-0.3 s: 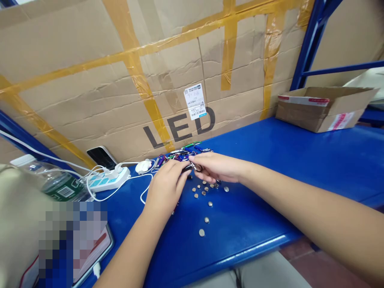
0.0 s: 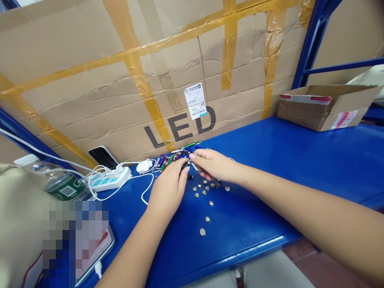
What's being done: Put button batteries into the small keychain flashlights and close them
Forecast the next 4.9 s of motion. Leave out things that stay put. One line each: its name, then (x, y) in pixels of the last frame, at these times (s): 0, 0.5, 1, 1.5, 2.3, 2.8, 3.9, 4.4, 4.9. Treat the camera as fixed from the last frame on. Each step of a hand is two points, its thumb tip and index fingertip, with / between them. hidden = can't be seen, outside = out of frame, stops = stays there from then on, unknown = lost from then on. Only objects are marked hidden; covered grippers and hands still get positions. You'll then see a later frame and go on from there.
black keychain flashlight: (185, 165) (184, 164) (187, 169) (184, 166) (184, 166) (184, 166) (189, 175) (193, 170) (189, 166)
black carabiner clip: (194, 166) (191, 156) (193, 164) (190, 162) hidden hidden hidden hidden hidden
left hand: (187, 167)/(189, 160) (187, 167)/(189, 160) (192, 171)/(190, 155) (187, 167)/(189, 158) (189, 166)/(191, 171) (188, 167)/(192, 173) (196, 176)/(197, 169) (197, 174)/(196, 168) (192, 167)/(192, 175)
right hand: (187, 155)/(196, 165) (189, 155)/(191, 160) (192, 160)/(188, 164) (188, 168)/(185, 166) (189, 165)/(190, 172) (190, 165)/(195, 164) (196, 164)/(211, 174) (194, 169)/(203, 172) (188, 162)/(193, 166)

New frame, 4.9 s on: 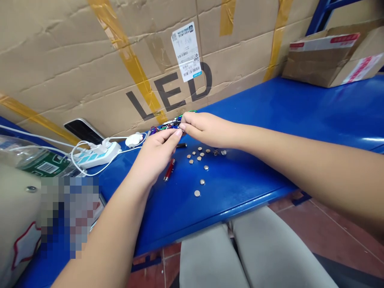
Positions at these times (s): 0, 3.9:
left hand: (183, 129)/(184, 140) (166, 137)/(172, 139)

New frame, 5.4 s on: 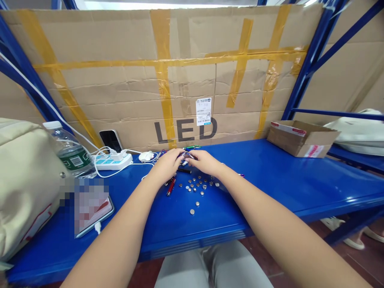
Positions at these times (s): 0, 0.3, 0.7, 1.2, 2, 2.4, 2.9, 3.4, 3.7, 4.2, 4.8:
right hand: (187, 158)/(188, 162) (190, 152)/(187, 154) (189, 156)/(186, 159) (188, 158)/(182, 155) (189, 147)/(191, 153) (190, 150)/(193, 158) (189, 150)/(191, 159) (185, 155)/(188, 159) (189, 157)/(192, 161) (192, 153)/(195, 162) (202, 154)/(205, 159)

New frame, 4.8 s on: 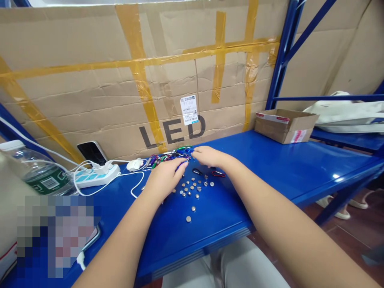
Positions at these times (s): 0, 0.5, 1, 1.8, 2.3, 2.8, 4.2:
blue keychain flashlight: (181, 165) (180, 169) (181, 161) (175, 159) (174, 159) (176, 160) (175, 179)
left hand: (186, 164)/(188, 161) (187, 168)/(188, 165) (184, 162)/(184, 161) (181, 155)/(176, 165) (176, 155)/(176, 165) (181, 161)/(184, 169) (180, 181)/(182, 181)
right hand: (192, 155)/(196, 160) (203, 153)/(212, 159) (183, 151)/(190, 162) (177, 152)/(180, 165) (175, 154)/(176, 164) (177, 155)/(183, 166) (190, 166)/(197, 168)

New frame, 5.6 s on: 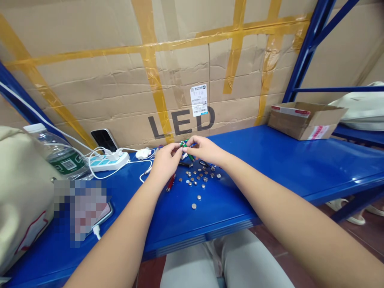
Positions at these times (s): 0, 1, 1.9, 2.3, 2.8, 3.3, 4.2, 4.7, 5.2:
green keychain flashlight: (183, 146) (181, 156) (178, 150) (189, 157) (187, 158) (188, 153) (185, 149) (184, 170) (180, 165)
green carabiner clip: (190, 155) (191, 144) (188, 144) (196, 133) (226, 161) stops
left hand: (183, 149)/(185, 148) (184, 143)/(186, 135) (184, 148)/(187, 145) (194, 158)/(196, 154) (193, 159)/(195, 155) (192, 155)/(193, 152) (188, 149)/(188, 159) (193, 175)/(192, 173) (189, 167)/(187, 167)
right hand: (182, 149)/(187, 149) (184, 143)/(184, 153) (187, 148)/(191, 153) (196, 133)/(197, 144) (222, 147)/(231, 152) (189, 144)/(195, 156) (186, 143)/(191, 154) (204, 158)/(211, 163) (202, 152)/(209, 154)

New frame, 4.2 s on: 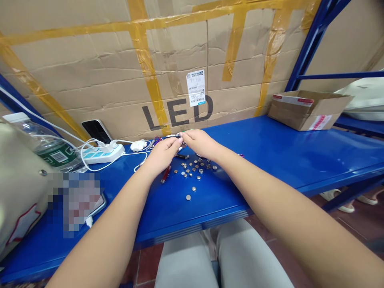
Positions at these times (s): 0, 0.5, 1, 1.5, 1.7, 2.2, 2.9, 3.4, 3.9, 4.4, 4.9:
green keychain flashlight: (179, 140) (179, 162) (175, 157) (169, 156) (169, 158) (169, 158) hidden hidden hidden hidden hidden
blue keychain flashlight: hidden hidden hidden hidden hidden hidden (196, 145) (195, 149) (186, 143) (184, 142) (184, 140)
left hand: (183, 140)/(183, 151) (188, 167)/(188, 165) (184, 159)/(183, 159) (169, 158)/(173, 155) (169, 159)/(172, 155) (170, 160)/(172, 156) (172, 159)/(173, 159) (173, 160)/(174, 159) (180, 147)/(178, 142) (186, 148)/(186, 145) (184, 143)/(187, 138)
right hand: (181, 134)/(186, 145) (200, 150)/(207, 154) (199, 143)/(206, 146) (206, 140)/(204, 139) (207, 138)/(204, 136) (207, 140)/(202, 140) (203, 146)/(200, 148) (204, 151)/(198, 151) (194, 140)/(190, 139) (186, 137)/(184, 135) (187, 136)/(186, 132)

